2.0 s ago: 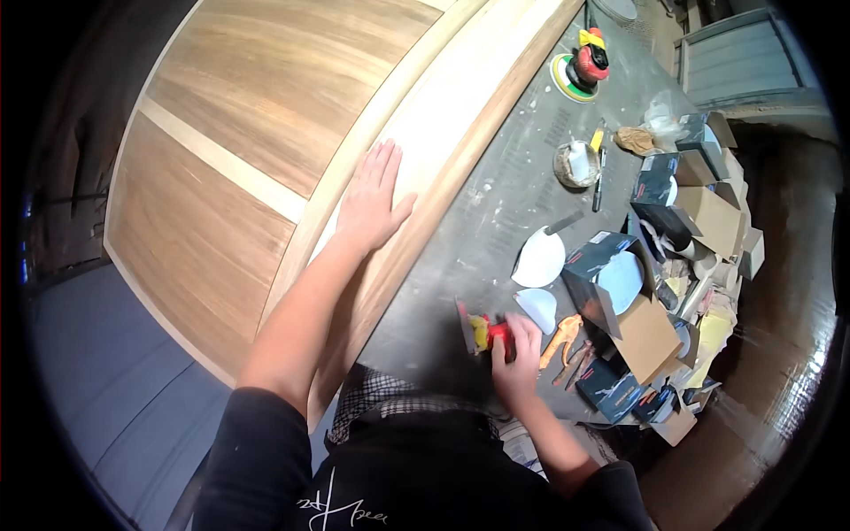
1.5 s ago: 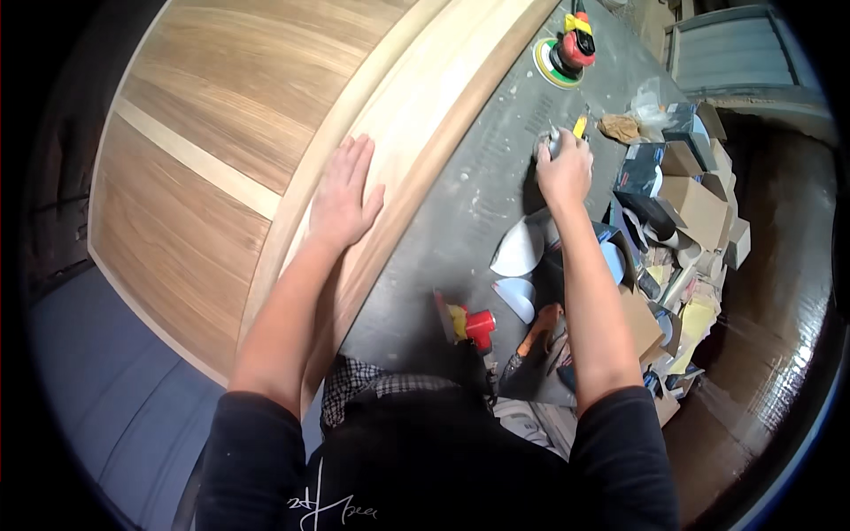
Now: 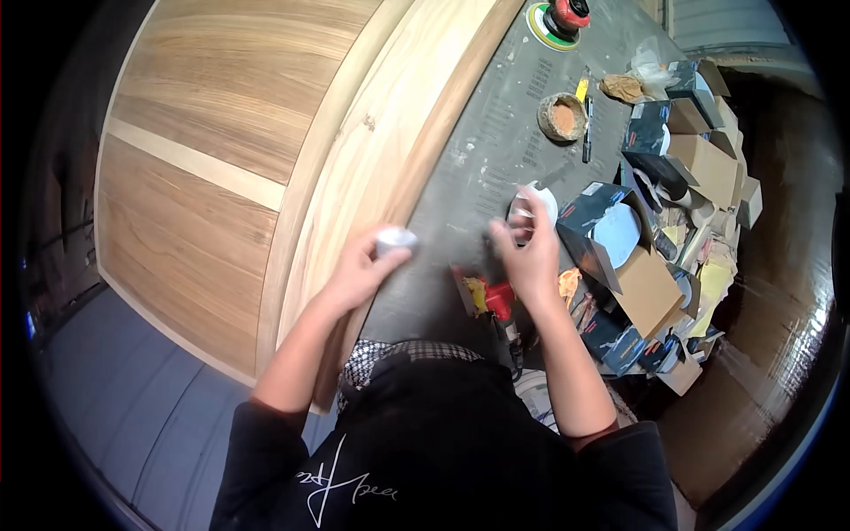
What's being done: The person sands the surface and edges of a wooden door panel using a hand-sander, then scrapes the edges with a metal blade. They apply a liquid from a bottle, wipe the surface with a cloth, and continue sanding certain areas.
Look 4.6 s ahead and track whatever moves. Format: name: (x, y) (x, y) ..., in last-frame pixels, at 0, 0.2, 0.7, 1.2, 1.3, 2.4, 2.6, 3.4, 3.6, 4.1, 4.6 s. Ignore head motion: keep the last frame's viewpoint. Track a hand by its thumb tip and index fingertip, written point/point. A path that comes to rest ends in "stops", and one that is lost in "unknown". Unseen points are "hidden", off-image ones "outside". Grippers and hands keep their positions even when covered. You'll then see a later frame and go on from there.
small white glue bottle with nozzle: (393, 242) (379, 216) (352, 195) (363, 167) (365, 165) (365, 160) (362, 164) (360, 167) (364, 157) (361, 167) (323, 186)
round grey-white sandpaper disc: (537, 203) (541, 207) (490, 179) (429, 150) (432, 150) (430, 150) (430, 150) (433, 150) (429, 150) (428, 149) (411, 125)
left hand: (408, 254)/(409, 242) (398, 224)/(393, 218) (363, 196)/(367, 191) (373, 166)/(368, 184) (373, 164)/(369, 183) (372, 157)/(371, 171) (372, 161)/(370, 175) (369, 158)/(369, 174) (372, 148)/(372, 162) (373, 156)/(371, 172) (341, 182)/(336, 187)
right hand: (495, 227)/(518, 196) (513, 213)/(542, 199) (484, 216)/(483, 187) (414, 166)/(419, 145) (418, 162)/(420, 147) (416, 161)/(418, 147) (418, 160)/(419, 144) (420, 164)/(419, 145) (417, 158)/(420, 152) (417, 159)/(417, 143) (402, 149)/(398, 128)

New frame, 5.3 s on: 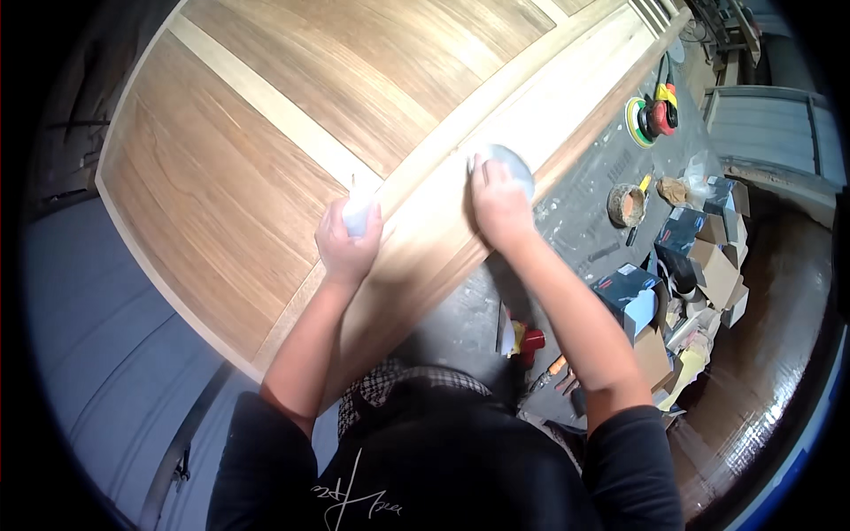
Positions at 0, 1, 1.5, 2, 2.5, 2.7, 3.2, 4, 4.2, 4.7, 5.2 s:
small white glue bottle with nozzle: (356, 212) (361, 211) (362, 210) (361, 207) (362, 209) (363, 208) (363, 209) (459, 196) stops
round grey-white sandpaper disc: (503, 170) (529, 153) (506, 181) (505, 182) (527, 159) (495, 189) (515, 175) (558, 148) (557, 147) stops
left hand: (376, 207)/(355, 200) (379, 206)/(358, 202) (381, 204)/(361, 201) (381, 204)/(360, 202) (381, 204)/(360, 202) (382, 204)/(360, 201) (380, 206)/(360, 204) (472, 203)/(457, 209) (477, 194)/(456, 202) (473, 189)/(459, 203) (476, 188)/(465, 205)
right hand: (484, 188)/(479, 154) (502, 168)/(502, 155) (488, 199)/(484, 169) (482, 197)/(480, 168) (500, 177)/(502, 149) (481, 209)/(474, 174) (491, 191)/(493, 160) (580, 139)/(563, 140) (581, 139)/(564, 139) (578, 138)/(563, 137) (572, 142)/(560, 136)

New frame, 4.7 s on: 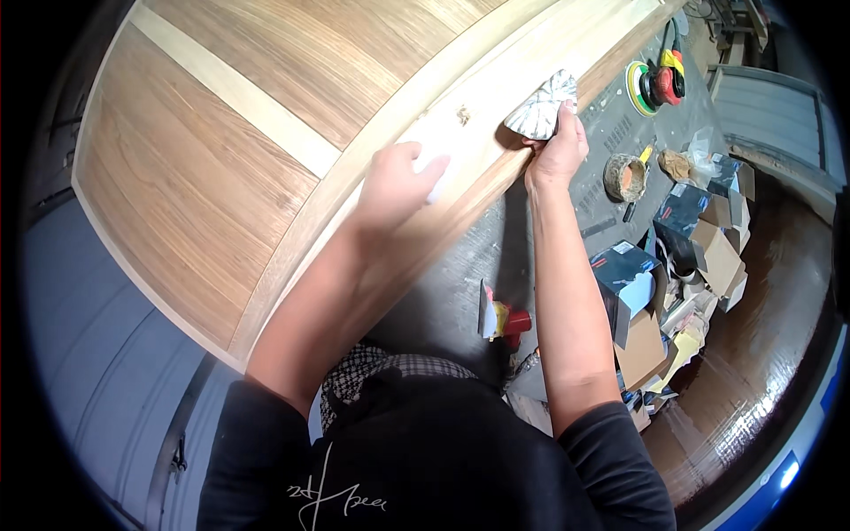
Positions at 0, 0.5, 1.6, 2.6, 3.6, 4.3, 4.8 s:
small white glue bottle with nozzle: (432, 162) (430, 163) (292, 180) stops
round grey-white sandpaper disc: (542, 108) (539, 108) (509, 105) (477, 148) (497, 135) (506, 120) (480, 145)
left hand: (447, 157)/(432, 173) (450, 155)/(438, 176) (314, 163)/(292, 159) (311, 173)/(292, 173) stops
right hand: (571, 100)/(554, 98) (564, 104)/(550, 97) (479, 120)/(480, 97) (455, 176)/(451, 140) (477, 160)/(471, 119) (482, 141)/(484, 104) (461, 174)/(457, 133)

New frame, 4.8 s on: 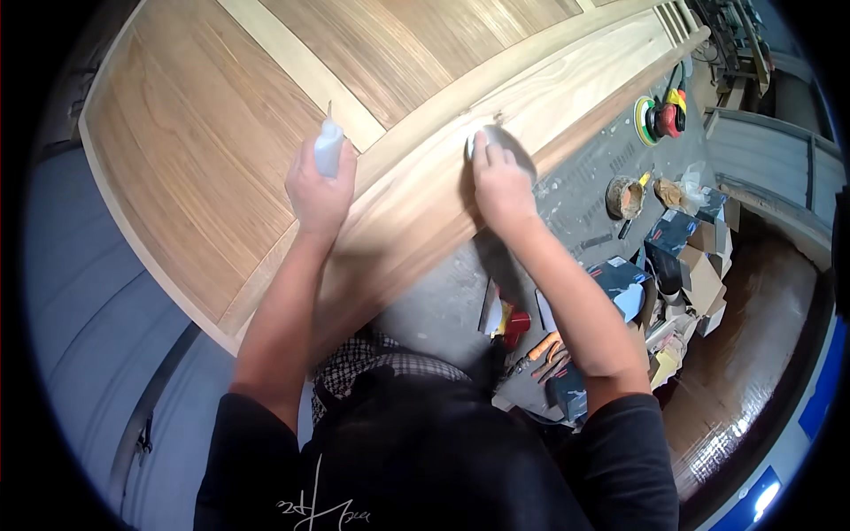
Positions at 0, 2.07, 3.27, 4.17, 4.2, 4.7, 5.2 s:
small white glue bottle with nozzle: (328, 149) (635, 211) stops
round grey-white sandpaper disc: (502, 151) (546, 286) (571, 281) stops
red orbital sander with round green-yellow pad: (661, 118) (661, 118) (661, 118) (665, 126) (660, 125) (644, 132) (649, 141)
left hand: (348, 144)/(329, 144) (505, 179)/(511, 133) (448, 207)/(455, 166) (432, 152)/(435, 106) (433, 153)/(435, 107) (424, 155)/(424, 104) (429, 156)/(436, 106)
right hand: (483, 174)/(485, 136) (546, 305)/(551, 289) (522, 337)/(530, 328) (654, 158)/(661, 128) (658, 149)/(661, 120) (659, 145)/(660, 127) (656, 161)/(660, 119)

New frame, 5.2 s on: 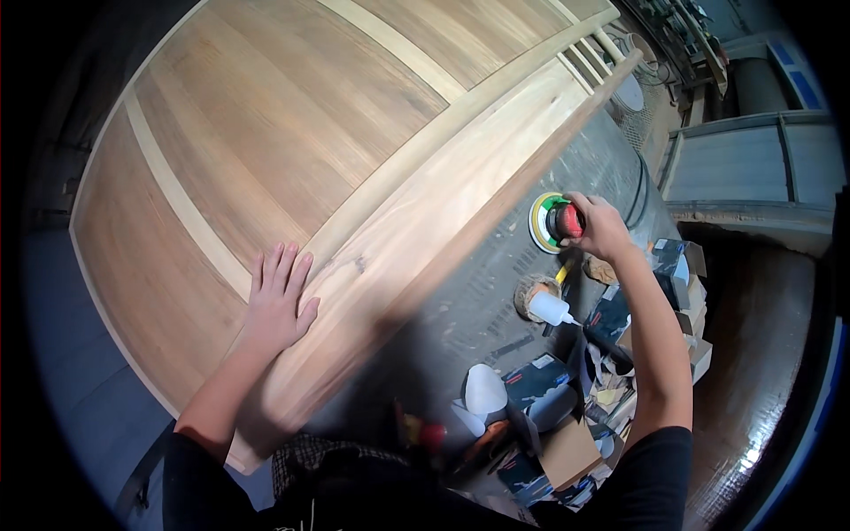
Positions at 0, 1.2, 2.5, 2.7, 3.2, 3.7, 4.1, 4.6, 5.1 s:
red and yellow rectangular air sander: (421, 431) (421, 431) (421, 431) (421, 431) (431, 421) (383, 449) (339, 364) (348, 313) (389, 276)
red orbital sander with round green-yellow pad: (560, 222) (466, 319) (558, 219) stops
left hand: (315, 299)/(308, 256) (318, 294)/(311, 249) (316, 296)/(316, 254) (317, 293)/(316, 253) (329, 361)/(321, 324) (297, 428)/(299, 414) (246, 395)/(248, 384) (215, 355)/(194, 329) (222, 357)/(198, 328)
right hand: (571, 243)/(568, 194) (458, 276)/(450, 274) (551, 243)/(545, 211) (463, 403)/(469, 392) (425, 445)/(443, 429) (390, 471)/(402, 452) (329, 378)/(342, 380) (340, 330)/(361, 323) (390, 304)/(399, 299)

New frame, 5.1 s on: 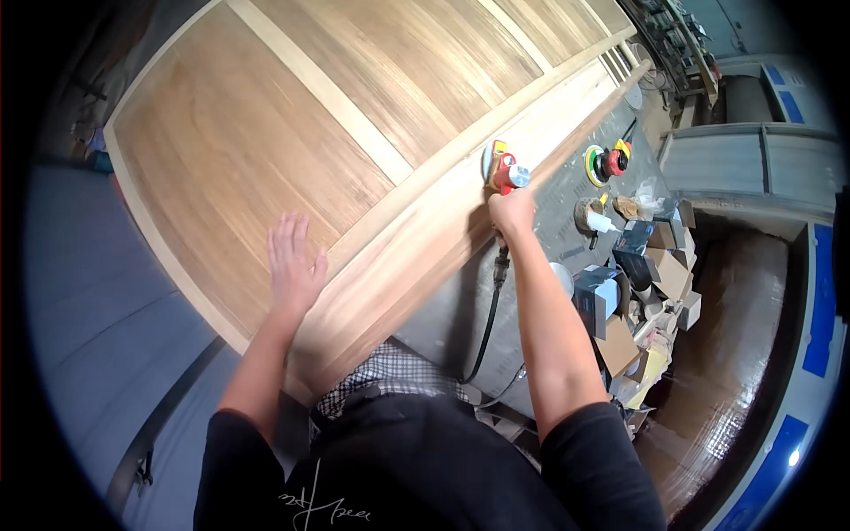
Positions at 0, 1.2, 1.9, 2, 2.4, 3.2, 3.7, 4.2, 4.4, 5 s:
red and yellow rectangular air sander: (506, 173) (530, 149) (509, 161) (522, 154) (550, 131) (472, 205) (504, 178) (484, 184) (463, 204) (537, 140)
left hand: (320, 250)/(304, 214) (523, 161)/(539, 149) (501, 172)/(519, 158) (514, 165)/(530, 152) (546, 142)/(557, 134) (465, 218)/(484, 199) (499, 185)/(514, 172) (475, 195)/(492, 177) (456, 213)/(474, 193) (531, 147)/(542, 138)
right hand: (500, 197)/(502, 197) (508, 173)/(514, 173) (492, 190)/(504, 189) (503, 179)/(510, 182) (526, 152)/(533, 155) (462, 238)/(467, 234) (488, 212)/(499, 203) (475, 219)/(483, 208) (459, 240)/(465, 230) (522, 172)/(525, 166)

